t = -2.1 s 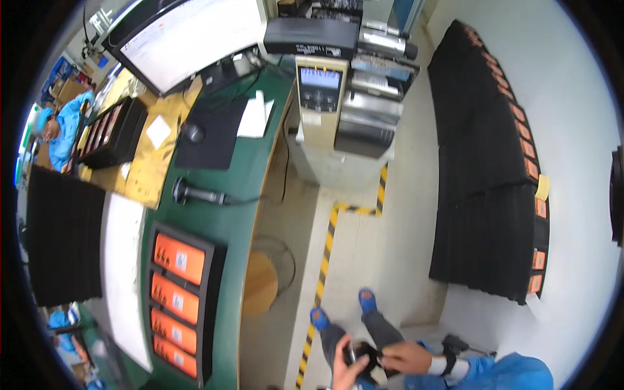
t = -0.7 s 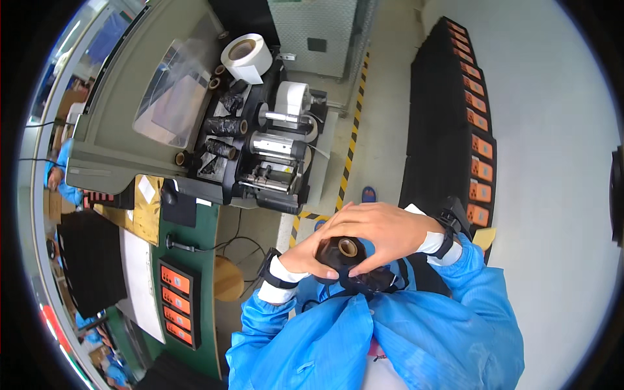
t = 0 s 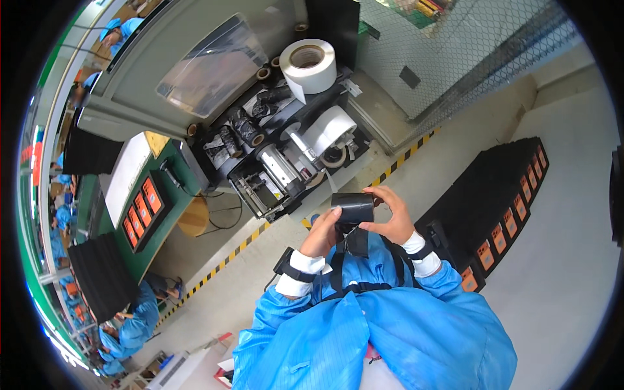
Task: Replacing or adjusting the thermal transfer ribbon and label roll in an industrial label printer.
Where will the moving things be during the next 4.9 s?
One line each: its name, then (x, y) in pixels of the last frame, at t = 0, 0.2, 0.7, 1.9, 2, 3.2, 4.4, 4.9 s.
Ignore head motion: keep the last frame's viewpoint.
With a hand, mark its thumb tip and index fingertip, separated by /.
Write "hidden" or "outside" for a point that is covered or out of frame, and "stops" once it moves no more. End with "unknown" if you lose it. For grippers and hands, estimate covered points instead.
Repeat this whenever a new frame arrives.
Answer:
black thermal transfer ribbon roll: (353, 208) (348, 211) (345, 200) (321, 163) (314, 155) (299, 142) stops
left hand: (336, 207)/(351, 203) (336, 209)/(343, 202) (328, 212)/(327, 199) (310, 179)/(306, 189) (304, 168)/(300, 175) (299, 192)/(295, 190) (311, 174)/(310, 160) (307, 189)/(310, 179)
right hand: (360, 225)/(366, 190) (367, 223)/(361, 184) (345, 217)/(343, 194) (321, 171)/(319, 163) (314, 163)/(313, 157) (321, 145)/(312, 129) (346, 140)/(338, 135) (338, 157)/(329, 151)

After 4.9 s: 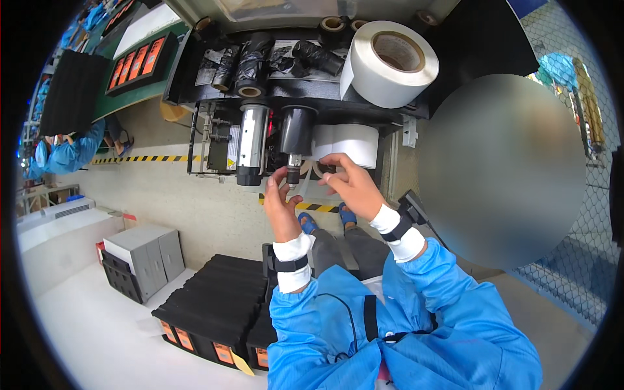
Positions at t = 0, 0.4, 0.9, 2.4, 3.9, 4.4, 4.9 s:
left hand: (268, 180)/(282, 171) (266, 191)/(273, 182) (277, 200)/(278, 177) (291, 190)/(276, 154) (290, 195)/(271, 152) (305, 184)/(286, 151) (305, 184)/(280, 149)
right hand: (327, 178)/(324, 163) (307, 180)/(307, 155) (295, 181)/(299, 154) (293, 176)/(296, 160) (304, 192)/(302, 179) (324, 204)/(320, 193) (331, 204)/(327, 194)

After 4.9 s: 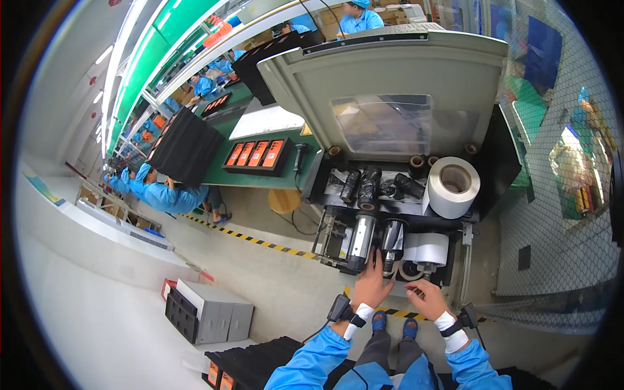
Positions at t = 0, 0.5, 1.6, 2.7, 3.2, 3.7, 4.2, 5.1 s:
left hand: (391, 279)/(376, 250) (383, 302)/(379, 280) (357, 321)/(358, 317) (378, 293)/(377, 289) stops
right hand: (410, 293)/(408, 286) (406, 297)/(406, 292) (378, 331)/(379, 325) (385, 273)/(375, 257) (383, 265)/(379, 253) (380, 264)/(373, 250) (379, 271)/(370, 255) (380, 268)/(374, 244)

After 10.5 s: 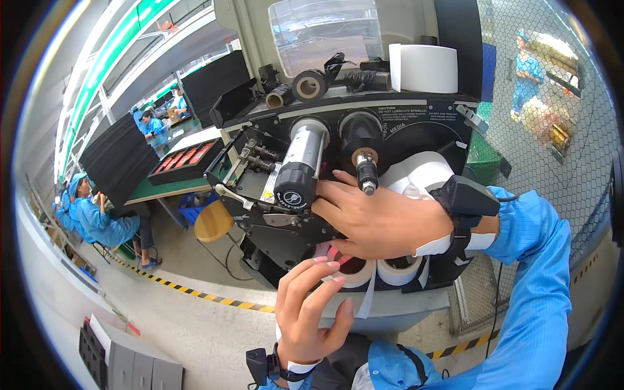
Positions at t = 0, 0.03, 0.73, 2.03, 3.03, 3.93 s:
left hand: (346, 299)/(339, 279) (346, 298)/(339, 278) (368, 292)/(363, 270) (336, 157)/(341, 141) (391, 214)/(360, 170) (352, 315)/(350, 271)
right hand: (343, 238)/(322, 207) (343, 239)/(321, 206) (373, 197)/(386, 170) (384, 171)/(412, 181) (384, 156)/(415, 155) (433, 184)/(432, 181)

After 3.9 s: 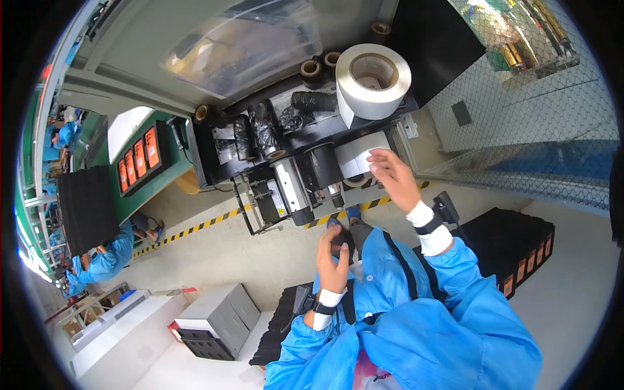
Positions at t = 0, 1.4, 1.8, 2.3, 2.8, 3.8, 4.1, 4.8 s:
black thermal transfer ribbon roll: (325, 165) (325, 165) (323, 164) (322, 176) (318, 188) (331, 153) (322, 170) (330, 191)
left hand: (346, 247)/(338, 229) (325, 183)/(338, 182) (330, 183)/(338, 177) (354, 185)/(377, 182) (334, 208)/(335, 209) (354, 221)/(365, 224) (351, 222)/(361, 227) (324, 219)/(327, 205)
right hand: (372, 169)/(371, 155) (359, 168)/(356, 163) (356, 174)/(350, 162) (358, 174)/(345, 145) (324, 221)/(311, 192) (369, 211)/(358, 212) (360, 215)/(354, 214) (356, 209)/(356, 197)

